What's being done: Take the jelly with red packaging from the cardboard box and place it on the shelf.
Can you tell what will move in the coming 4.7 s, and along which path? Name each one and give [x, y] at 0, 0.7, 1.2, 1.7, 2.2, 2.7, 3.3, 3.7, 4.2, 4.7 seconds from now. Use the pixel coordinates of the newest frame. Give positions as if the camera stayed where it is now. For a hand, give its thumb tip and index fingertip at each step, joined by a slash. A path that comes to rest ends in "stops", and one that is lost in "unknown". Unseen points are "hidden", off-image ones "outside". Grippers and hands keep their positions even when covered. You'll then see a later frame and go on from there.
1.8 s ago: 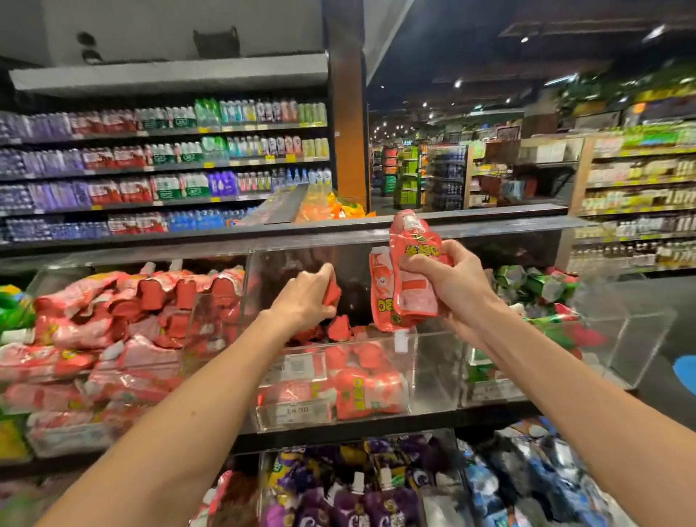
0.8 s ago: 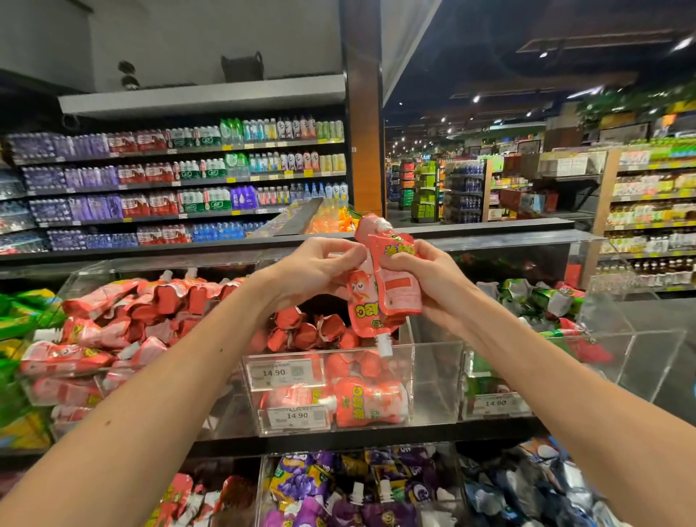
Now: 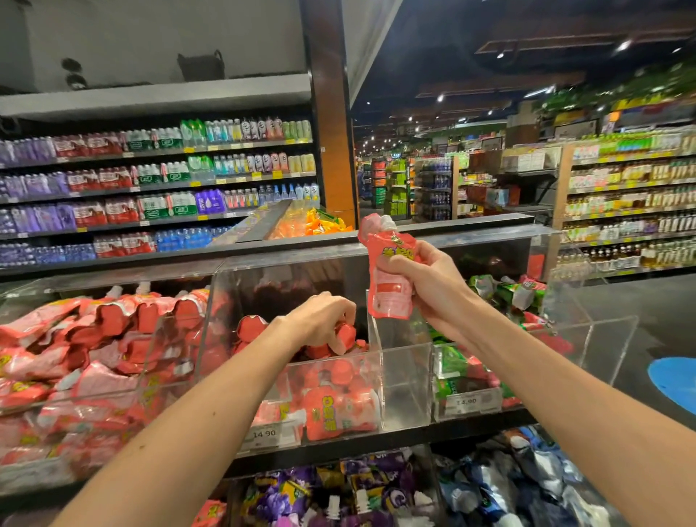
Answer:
red jelly pouch: [374, 228] [324, 267] [277, 347] [268, 351] hidden hidden hidden hidden hidden hidden
red jelly pouch: [390, 277] [376, 302] [353, 316] [342, 320] [304, 318] [320, 380] [329, 389] stops
left hand: [343, 353]/[348, 324] [324, 234]/[334, 248] [276, 334]/[260, 333] [242, 381]/[244, 378] [295, 327]/[298, 305] [314, 383]/[312, 374] [328, 320]/[328, 314] outside outside outside
right hand: [377, 266]/[384, 252] [352, 295]/[348, 275] [336, 315]/[334, 292] [325, 318]/[331, 293] [309, 294]/[349, 245] [345, 337]/[344, 344] [356, 355]/[355, 333] outside outside outside

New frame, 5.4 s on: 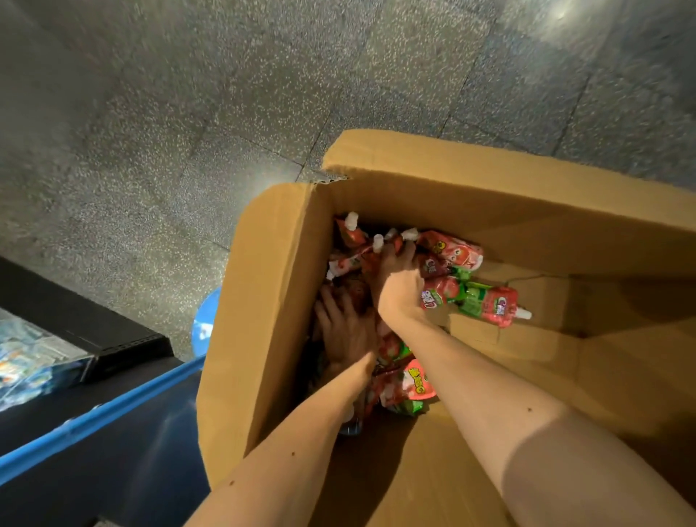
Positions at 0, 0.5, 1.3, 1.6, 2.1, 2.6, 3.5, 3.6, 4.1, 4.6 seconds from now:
red jelly pouch: hidden [452, 313] outside hidden hidden hidden hidden hidden hidden hidden
red jelly pouch: [448, 250] [441, 278] outside hidden hidden hidden hidden hidden hidden hidden
left hand: [381, 343]/[364, 315] [398, 348]/[394, 342] unknown
right hand: [384, 279]/[392, 252] [450, 281]/[466, 273] unknown

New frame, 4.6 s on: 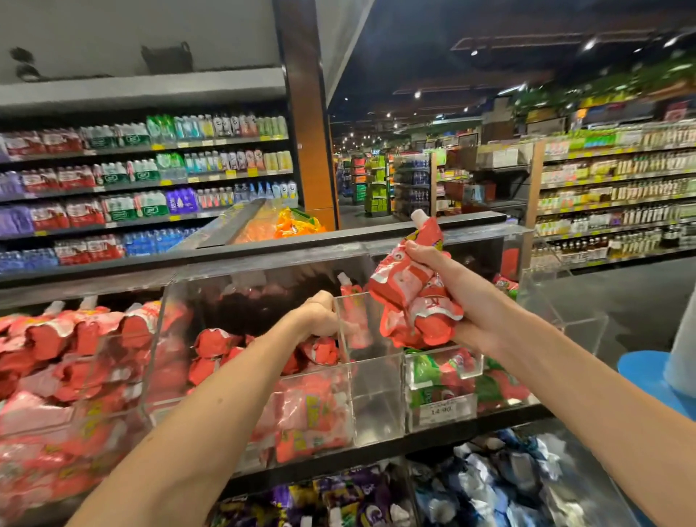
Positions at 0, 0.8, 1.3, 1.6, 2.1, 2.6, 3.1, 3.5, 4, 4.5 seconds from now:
red jelly pouch: [397, 279] [306, 286] [252, 310] [314, 301] [333, 328] [306, 353] hidden hidden hidden hidden
red jelly pouch: [398, 325] [325, 327] [322, 302] [357, 294] [369, 301] [294, 290] [243, 322] [243, 336] [258, 342] [262, 350]
red jelly pouch: [433, 289] [348, 289] [349, 282] [386, 279] [400, 287] [325, 285] [305, 302] [281, 310] [313, 334] [305, 348]
left hand: [360, 329]/[340, 330] [325, 249]/[324, 256] [260, 300]/[249, 286] [305, 313]/[311, 307] [331, 319]/[341, 315] [296, 309]/[298, 262] [247, 321]/[255, 306] [244, 327]/[243, 324] [252, 339]/[277, 312] [279, 339]/[268, 328]
right hand: [403, 244]/[408, 254] [310, 247]/[306, 257] [314, 261]/[319, 260] [353, 257]/[360, 252] [365, 266]/[372, 259] [301, 254]/[294, 261] [275, 296]/[310, 250] [291, 304]/[283, 290] [297, 334]/[308, 329] [282, 337]/[300, 327]

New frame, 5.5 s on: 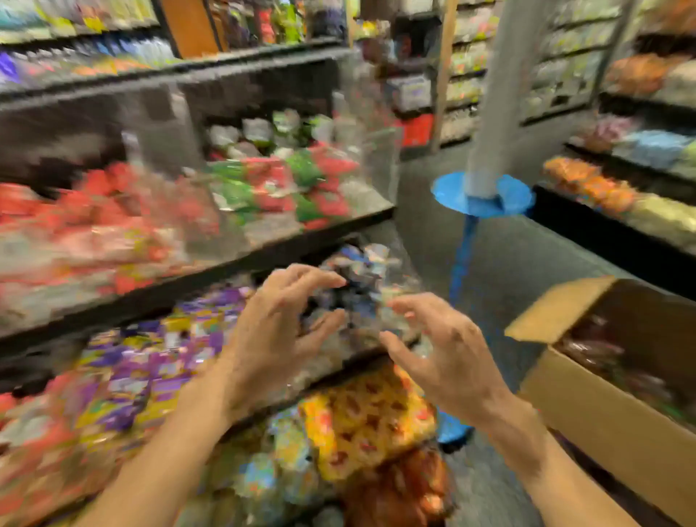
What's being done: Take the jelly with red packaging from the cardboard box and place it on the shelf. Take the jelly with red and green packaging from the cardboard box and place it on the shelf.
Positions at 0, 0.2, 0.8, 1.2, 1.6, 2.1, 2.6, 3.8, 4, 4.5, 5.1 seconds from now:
red jelly pouch: hidden hidden hidden hidden hidden [588, 410] [625, 385] outside [658, 270] [434, 301] [362, 283]
blue jelly pouch: hidden hidden hidden hidden hidden hidden [623, 388] outside outside [462, 334] [329, 310]
red jelly pouch: hidden hidden [618, 439] [618, 439] [618, 439] [598, 434] [661, 438] outside outside [522, 301] [411, 288]
red and green jelly pouch: hidden hidden hidden hidden hidden hidden [671, 424] outside outside [508, 255] [416, 247]
left hand: [345, 313]/[343, 287] [524, 366]/[514, 349] [619, 362]/[620, 358] [593, 397]/[600, 387] [581, 412]/[602, 405] [596, 405]/[591, 393] [624, 379]/[633, 372] outside [657, 296]/[659, 272] [428, 337]/[411, 305] [336, 323]/[311, 284]
right hand: [380, 334]/[383, 309] [572, 397]/[580, 374] outside [645, 422]/[649, 428] [637, 437]/[634, 419] [616, 436]/[606, 428] [652, 419]/[650, 432] outside outside/[691, 277] [490, 271]/[485, 292] [402, 263]/[379, 265]

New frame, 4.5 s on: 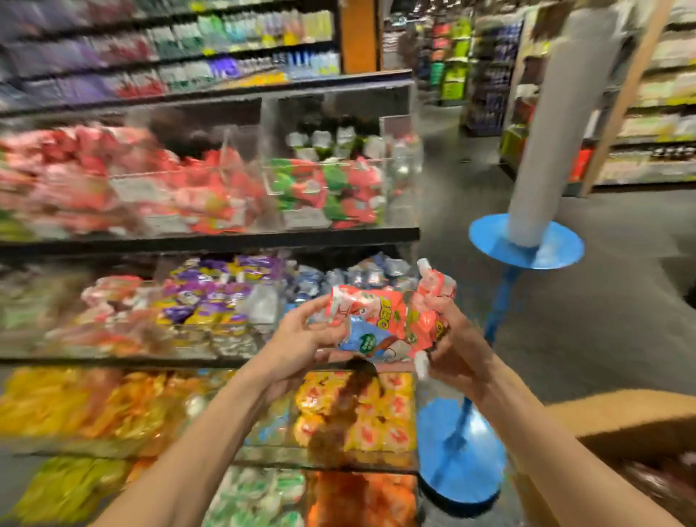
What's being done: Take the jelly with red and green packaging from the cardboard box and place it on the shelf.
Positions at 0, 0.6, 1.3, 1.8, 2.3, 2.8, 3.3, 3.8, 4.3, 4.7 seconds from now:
red jelly pouch: [370, 308] [330, 275] [386, 262] [362, 270] [260, 251] [182, 196] [153, 138] [186, 153] [150, 147] hidden
blue jelly pouch: [373, 341] [294, 286] [353, 286] [319, 305] hidden hidden hidden hidden hidden hidden
red jelly pouch: [422, 329] [359, 291] [419, 269] [395, 278] [290, 260] [224, 217] [209, 181] [188, 173] [190, 174] [157, 159]
red and green jelly pouch: [436, 288] [376, 259] [430, 238] [404, 243] [288, 220] [223, 166] [208, 132] [189, 128] [189, 125] [150, 100]
left hand: [350, 333]/[346, 302] [301, 300]/[299, 265] [355, 284]/[352, 281] [331, 257]/[339, 255] [243, 267]/[249, 245] [181, 208]/[160, 195] [161, 146]/[158, 125] [181, 150]/[184, 140] [154, 106]/[173, 125] [132, 115]/[145, 89]
right hand: [414, 296]/[400, 312] [354, 267]/[351, 267] [411, 244]/[404, 251] [382, 253]/[384, 258] [272, 252]/[280, 233] [201, 205]/[214, 180] [185, 165]/[201, 145] [169, 156]/[182, 138] [165, 156]/[189, 136] [123, 140]/[164, 103]

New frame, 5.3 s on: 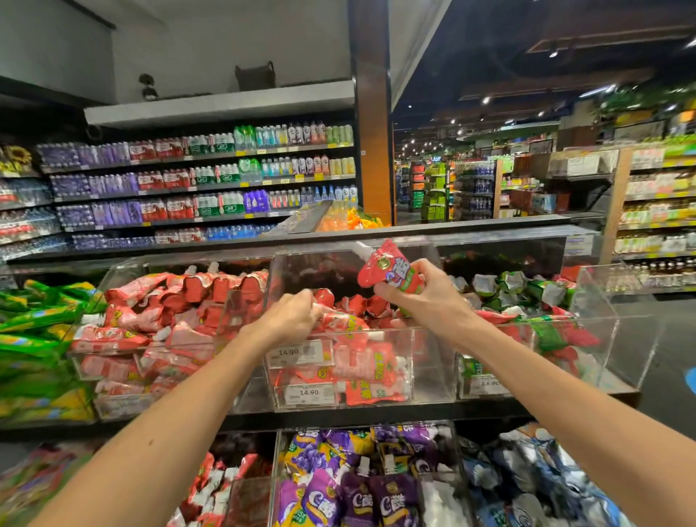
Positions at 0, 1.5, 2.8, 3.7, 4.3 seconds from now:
red jelly pouch: [339, 322] [320, 330] [320, 330] hidden hidden
red and green jelly pouch: [393, 272] [550, 292] [552, 279] hidden hidden
left hand: [322, 308]/[310, 312] [577, 326]/[540, 276] [551, 285]/[534, 274] outside outside
right hand: [371, 289]/[393, 279] [537, 281]/[537, 304] [563, 269]/[576, 282] outside outside

